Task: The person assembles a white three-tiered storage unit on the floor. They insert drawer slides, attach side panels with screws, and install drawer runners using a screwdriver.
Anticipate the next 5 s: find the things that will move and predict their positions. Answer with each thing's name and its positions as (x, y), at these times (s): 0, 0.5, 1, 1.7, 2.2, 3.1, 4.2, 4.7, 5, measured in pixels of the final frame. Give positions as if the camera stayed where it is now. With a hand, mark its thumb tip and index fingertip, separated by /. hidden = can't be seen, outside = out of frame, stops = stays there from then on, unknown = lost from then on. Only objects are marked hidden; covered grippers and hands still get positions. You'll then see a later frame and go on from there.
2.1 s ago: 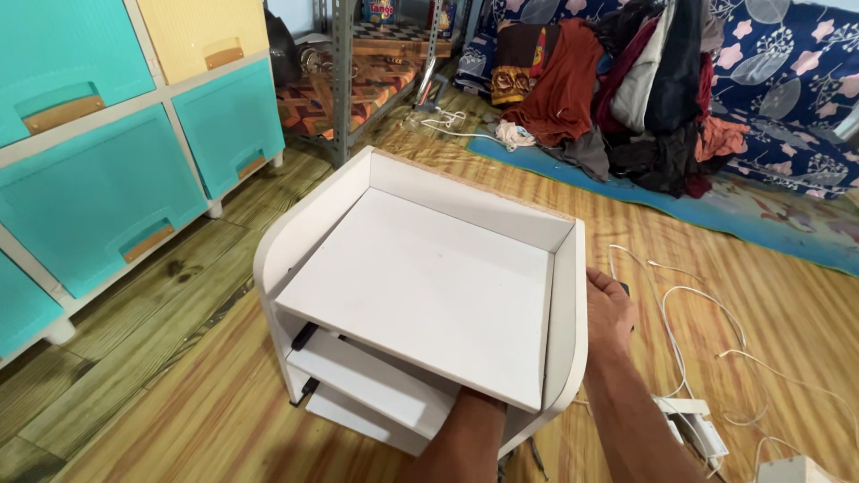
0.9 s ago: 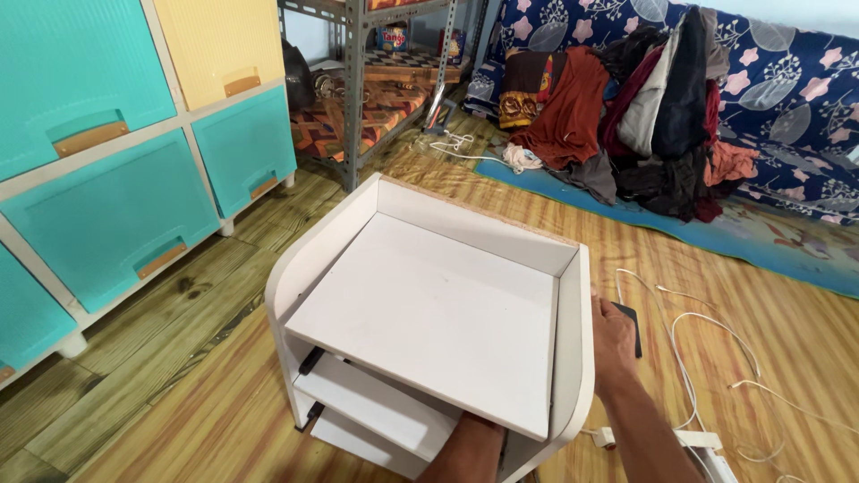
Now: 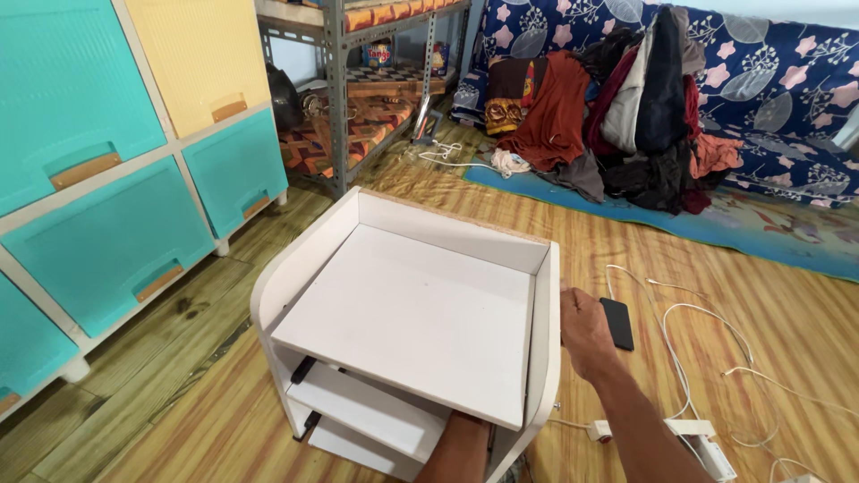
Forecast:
left hand: (507, 326)/(510, 321) (496, 414)/(510, 387) (515, 427)/(497, 447) (489, 293)/(504, 296) (491, 299)/(507, 298) (494, 300)/(509, 297) (496, 309)/(510, 303) stops
right hand: (559, 283)/(550, 310) (555, 285)/(540, 299) (555, 286)/(535, 296) (554, 291)/(547, 293) (558, 281)/(548, 305) (551, 286)/(545, 299) (545, 281)/(533, 294) (557, 289)/(546, 295) (557, 284)/(547, 301)

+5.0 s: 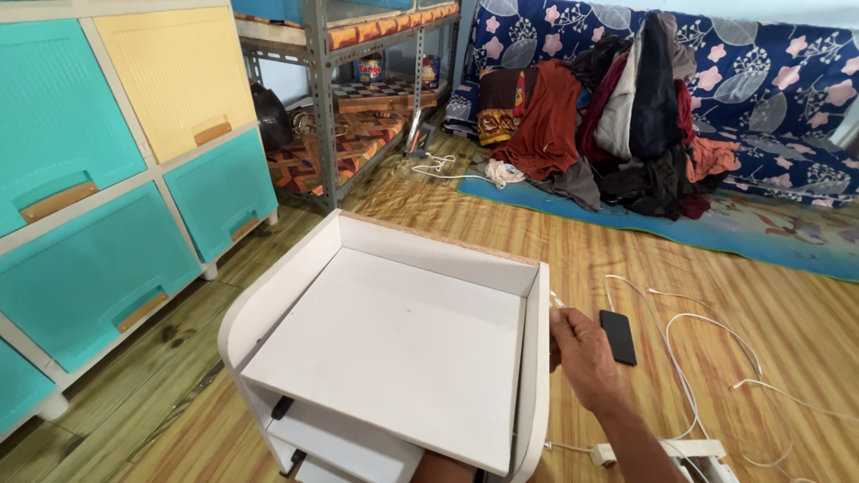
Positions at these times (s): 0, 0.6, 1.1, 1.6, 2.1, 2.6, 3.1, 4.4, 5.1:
white three-tiered storage unit: (389, 362) (396, 362) (400, 365) (409, 369) (408, 370) (405, 366) (403, 363) (399, 375) (398, 377)
left hand: (491, 350)/(505, 335) (499, 408)/(508, 392) (499, 440)/(504, 398) (485, 409)/(502, 432) (489, 413)/(505, 410) (505, 413)/(520, 415) (542, 436)/(525, 407) (459, 436)/(472, 424) (487, 482)/outside
right hand: (552, 313)/(542, 330) (552, 326)/(543, 319) (552, 316)/(540, 322) (553, 318)/(545, 321) (554, 317)/(545, 329) (554, 310)/(542, 324) (552, 304)/(547, 335) (547, 365)/(542, 349) outside

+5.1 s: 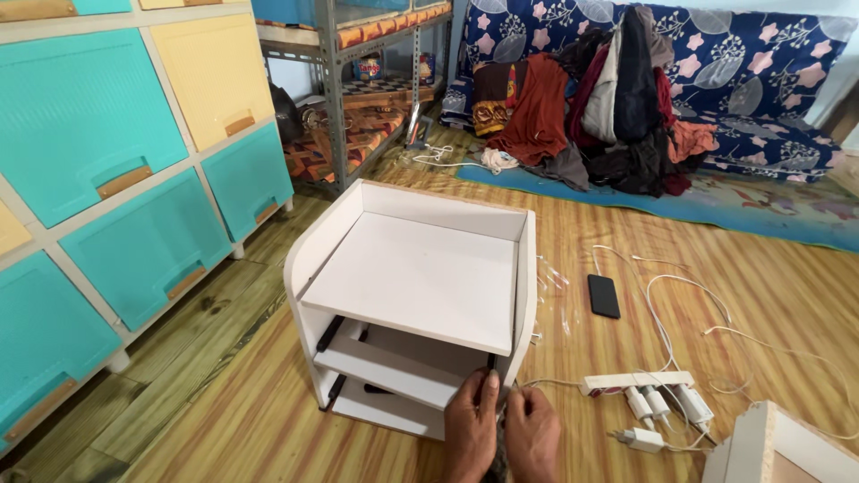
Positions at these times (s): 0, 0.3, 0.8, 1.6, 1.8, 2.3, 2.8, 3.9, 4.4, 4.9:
white three-tiered storage unit: (413, 306) (411, 302) (413, 308) (425, 301) (429, 299) (439, 299) (438, 299) (442, 297) (446, 296) (449, 292)
left hand: (490, 374)/(498, 384) (460, 350)/(476, 365) (428, 320)/(451, 341) (473, 390)/(480, 392) (474, 389)/(479, 386) (480, 381)/(485, 378) (471, 377)/(481, 377) (473, 377)/(476, 377) (476, 376)/(492, 387) (475, 368)/(492, 374)
right hand: (512, 390)/(508, 396) (479, 364)/(471, 361) (478, 326)/(450, 343) (509, 422)/(502, 398) (509, 424)/(501, 397) (522, 389)/(509, 375) (520, 402)/(509, 378) (519, 398)/(506, 378) (522, 390)/(513, 377) (531, 381)/(522, 376)

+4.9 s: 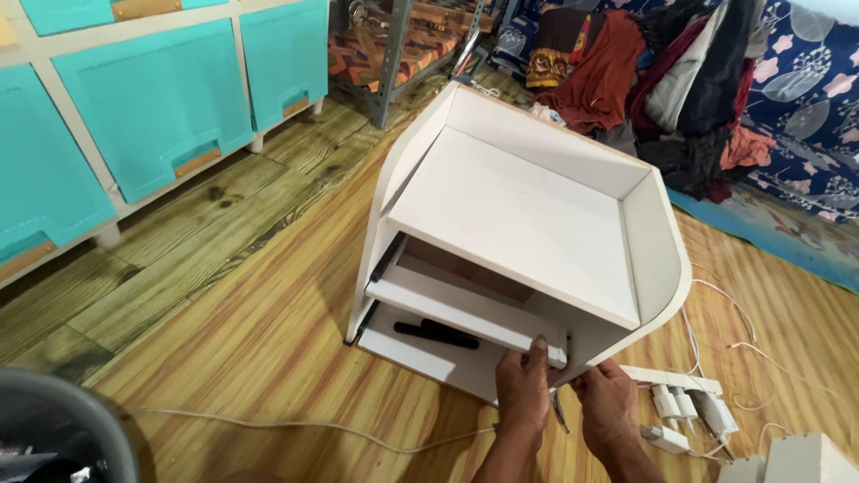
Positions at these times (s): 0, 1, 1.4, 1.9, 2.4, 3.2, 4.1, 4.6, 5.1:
black metal drawer slide: (435, 335) (435, 335) (435, 335) (435, 335) (444, 357) (521, 371) (527, 378) (524, 374) (540, 373)
left hand: (538, 339)/(550, 349) (544, 339)/(553, 350) (528, 374)/(537, 359) (490, 373)/(500, 360) (458, 373)/(462, 364) (512, 344)/(509, 347) (533, 350)/(544, 361) (543, 353)/(541, 359) (534, 359)/(530, 362)
right hand: (581, 365)/(569, 357) (581, 365)/(567, 359) (576, 370)/(566, 359) (512, 396)/(509, 378) (495, 387)/(493, 371) (524, 381)/(519, 376) (558, 366)/(555, 376) (523, 401)/(522, 405) (564, 386)/(554, 388)

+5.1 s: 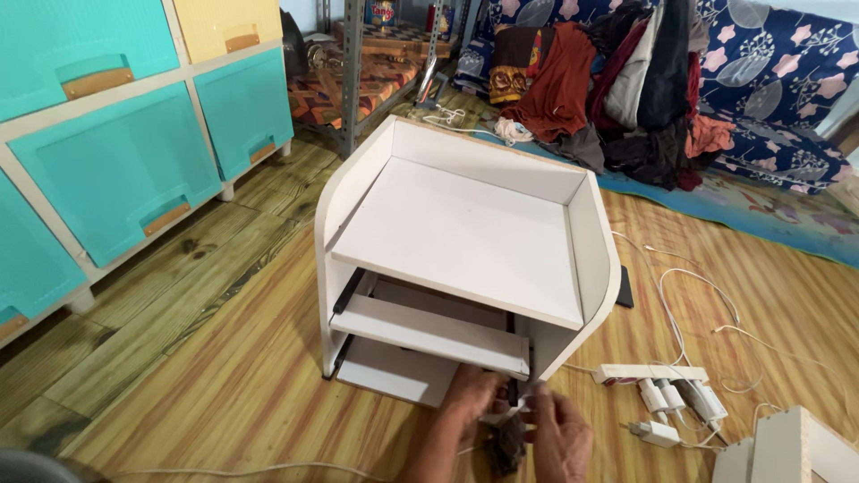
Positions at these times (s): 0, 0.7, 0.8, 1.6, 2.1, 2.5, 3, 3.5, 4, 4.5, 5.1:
white three-tiered storage unit: (459, 268) (469, 260) (466, 259) (458, 260) (456, 258) (458, 259) (456, 257) (446, 268) (435, 281) (454, 265) (445, 263)
black metal drawer slide: (513, 381) (531, 359) (532, 358) (540, 357) hidden hidden hidden hidden hidden hidden (497, 366)
left hand: (507, 367)/(506, 371) (523, 336)/(528, 337) (525, 332)/(530, 334) (522, 326)/(527, 331) (526, 331)/(528, 333) (522, 331)/(530, 344) (516, 342)/(518, 341) (524, 334)/(517, 324) (518, 339)/(514, 332) (458, 361)/(457, 356) (493, 372)/(495, 382)
right hand: (538, 391)/(531, 394) (546, 357)/(538, 347) (543, 366)/(537, 350) (542, 369)/(537, 360) (541, 366)/(537, 359) (531, 358)/(538, 352) (535, 357)/(538, 348) (562, 333)/(560, 318) (543, 330)/(547, 310) (556, 321)/(553, 313) (544, 372)/(521, 374)

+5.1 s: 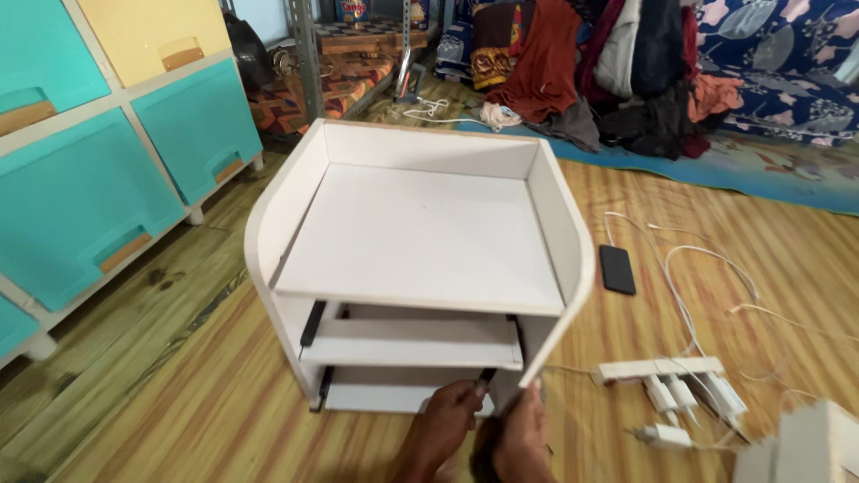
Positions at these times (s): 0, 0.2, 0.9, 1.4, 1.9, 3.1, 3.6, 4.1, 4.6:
white three-tiered storage unit: (419, 272) (418, 269) (426, 283) (426, 283) (426, 283) (444, 272) (460, 266) (463, 265) (444, 268)
black metal drawer slide: (483, 382) (492, 385) (448, 438) (445, 439) (439, 421) (410, 406) (384, 390) (376, 389) (387, 404)
left hand: (481, 388)/(485, 397) (483, 401)/(495, 412) (440, 411)/(465, 444) (442, 414)/(458, 443) (434, 403)/(443, 428) (356, 418)/(307, 389) (333, 396)/(320, 388) (353, 402)/(322, 393) (363, 406)/(310, 393)
right hand: (537, 384)/(514, 386) (513, 393)/(490, 397) (482, 403)/(472, 417) (468, 409)/(460, 413) (447, 412)/(436, 417) (407, 403)/(417, 396) (366, 411)/(367, 389) (365, 410)/(366, 393) (419, 397)/(425, 388)

